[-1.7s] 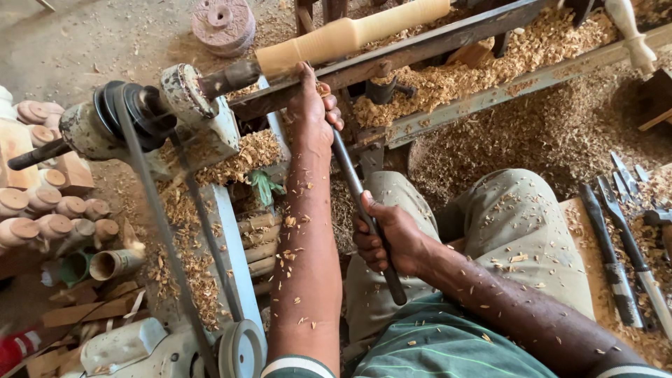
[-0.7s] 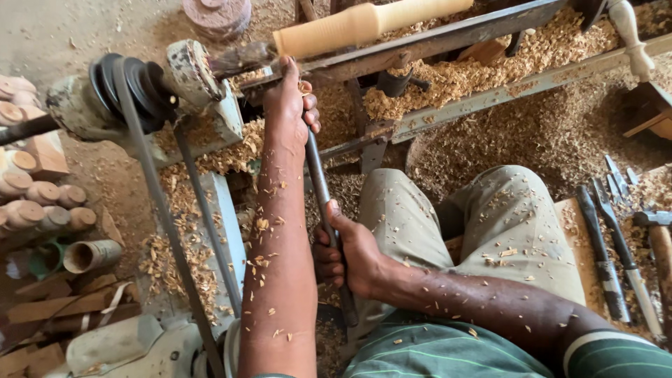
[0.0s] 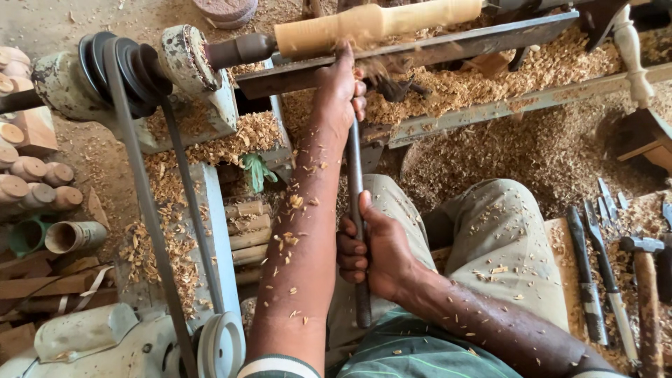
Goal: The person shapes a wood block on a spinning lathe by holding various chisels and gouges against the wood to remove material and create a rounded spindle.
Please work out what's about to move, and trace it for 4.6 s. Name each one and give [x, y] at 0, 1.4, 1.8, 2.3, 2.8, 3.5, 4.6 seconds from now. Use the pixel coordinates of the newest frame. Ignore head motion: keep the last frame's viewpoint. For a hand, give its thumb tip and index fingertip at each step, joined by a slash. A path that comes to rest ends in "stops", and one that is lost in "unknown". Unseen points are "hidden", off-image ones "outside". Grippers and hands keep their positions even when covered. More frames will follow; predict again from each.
long metal gouge: [356, 189] [308, 196] [295, 198] [297, 195] [321, 191] [350, 185] [296, 200]
left hand: [346, 48]/[361, 78] [286, 56]/[304, 86] [284, 55]/[300, 87] [295, 56]/[308, 85] [317, 51]/[331, 79] [346, 49]/[358, 78] [290, 56]/[312, 84]
right hand: [369, 193]/[355, 233] [318, 194]/[312, 237] [308, 195]/[297, 239] [308, 194]/[293, 240] [333, 187]/[319, 231] [360, 164]/[346, 200] [305, 179]/[292, 215]

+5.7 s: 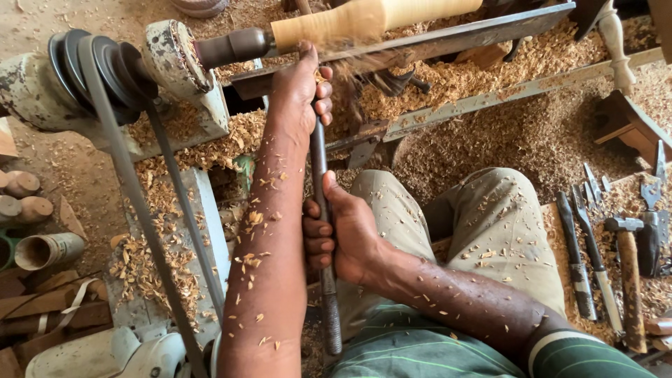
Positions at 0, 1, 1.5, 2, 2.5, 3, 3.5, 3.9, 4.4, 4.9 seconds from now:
long metal gouge: [321, 197] [381, 179] [373, 179] [394, 177] [369, 183] [374, 185] [391, 177] [368, 185] [353, 188] [390, 180]
left hand: [311, 50]/[327, 74] [378, 34]/[389, 72] [351, 40]/[369, 73] [383, 35]/[396, 66] [344, 45]/[363, 70] [358, 38]/[375, 68] [378, 39]/[391, 64] [345, 47]/[362, 70] [334, 47]/[352, 73] [376, 36]/[389, 63]
right hand: [334, 172]/[320, 213] [394, 165]/[383, 199] [382, 166]/[378, 203] [410, 155]/[399, 193] [378, 164]/[377, 201] [388, 161]/[381, 199] [404, 153]/[397, 194] [378, 163]/[375, 201] [367, 164]/[363, 204] [410, 152]/[404, 192]

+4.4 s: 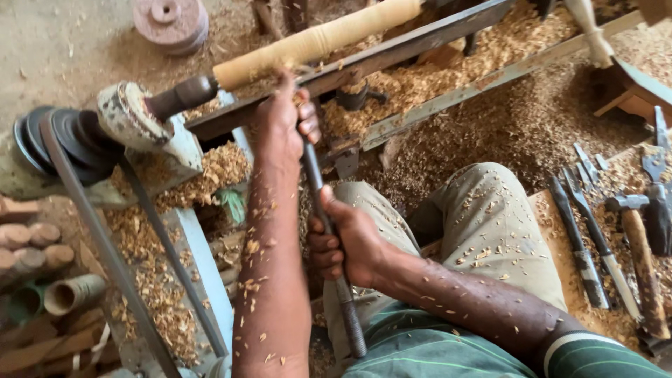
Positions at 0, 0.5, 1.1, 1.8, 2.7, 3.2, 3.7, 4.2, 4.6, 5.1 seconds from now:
long metal gouge: [320, 210] [355, 197] [375, 189] [337, 207] [295, 227] [279, 233] [265, 234] [254, 233] [261, 229] [287, 224]
left hand: [285, 76]/[306, 98] [323, 58]/[342, 80] [339, 52]/[358, 74] [296, 70]/[315, 88] [257, 86]/[282, 99] [243, 92]/[268, 102] [236, 92]/[266, 110] [233, 91]/[264, 114] [237, 88]/[262, 111] [255, 83]/[280, 106]
right hand: [328, 186]/[327, 227] [366, 169]/[363, 211] [378, 162]/[373, 203] [334, 179]/[329, 222] [294, 198]/[288, 240] [278, 207]/[276, 247] [268, 219]/[264, 252] [259, 218]/[252, 257] [268, 210]/[263, 253] [292, 197]/[292, 242]

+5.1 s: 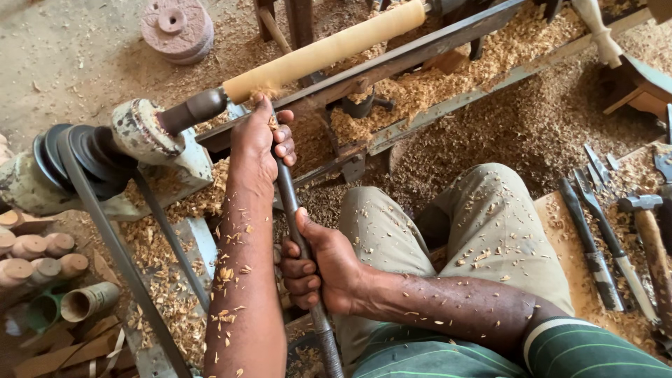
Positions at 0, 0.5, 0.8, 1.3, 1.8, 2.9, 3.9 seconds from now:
long metal gouge: [297, 233] [329, 221] [331, 216] [349, 212] [353, 210] [398, 191] [457, 171]
left hand: [263, 95]/[288, 116] [295, 85]/[321, 106] [292, 79]/[321, 104] [315, 69]/[340, 95] [322, 67]/[347, 94] [365, 47]/[394, 76] [414, 28]/[439, 51]
right hand: [302, 207]/[303, 252] [338, 194]/[340, 237] [341, 192]/[344, 234] [364, 182]/[365, 226] [370, 183]/[372, 222] [417, 163]/[420, 204] [479, 128]/[488, 165]

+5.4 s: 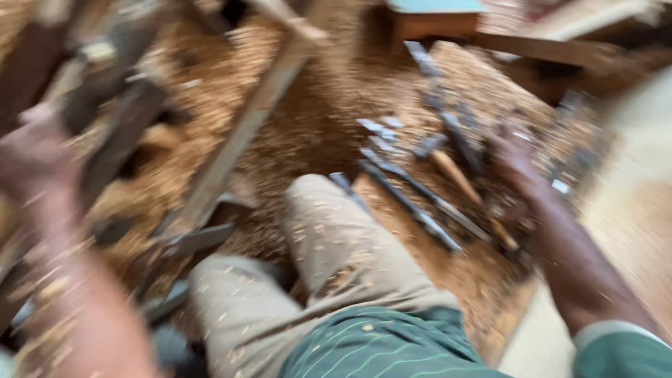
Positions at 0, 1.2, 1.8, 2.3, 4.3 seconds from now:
right hand: [494, 142]/[486, 126] outside outside outside [451, 146]/[453, 135]

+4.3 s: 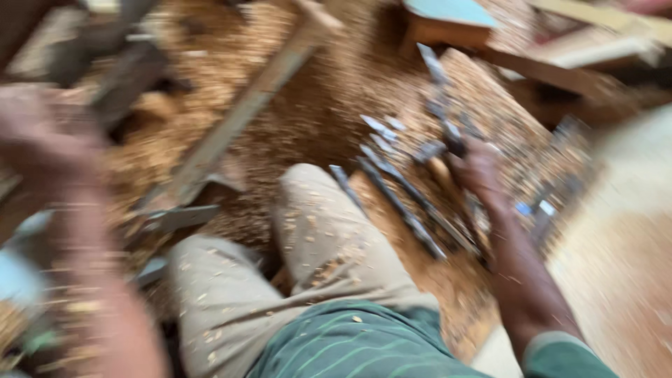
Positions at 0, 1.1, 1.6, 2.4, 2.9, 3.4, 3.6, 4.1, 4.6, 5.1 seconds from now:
wide flat chisel with dark handle: [454, 139] [155, 158] [143, 165] [126, 187] [127, 181] [138, 166] [137, 167] [117, 191] [101, 214] [79, 239]
left hand: [73, 88]/[39, 86] [95, 108]/[117, 108] [90, 111]/[112, 111] [80, 128]/[100, 127] [77, 126]/[105, 121] [96, 109]/[122, 105] [95, 111]/[122, 107] [71, 137]/[98, 132] [50, 158]/[76, 154] [31, 179]/[60, 173]
right hand: [449, 155]/[452, 144] [139, 160]/[132, 135] [124, 168]/[117, 137] [101, 194]/[100, 158] [115, 189]/[113, 157] [127, 172]/[118, 140] [132, 174]/[120, 139] [111, 203]/[109, 165] [85, 229]/[84, 185] [59, 258]/[58, 209]

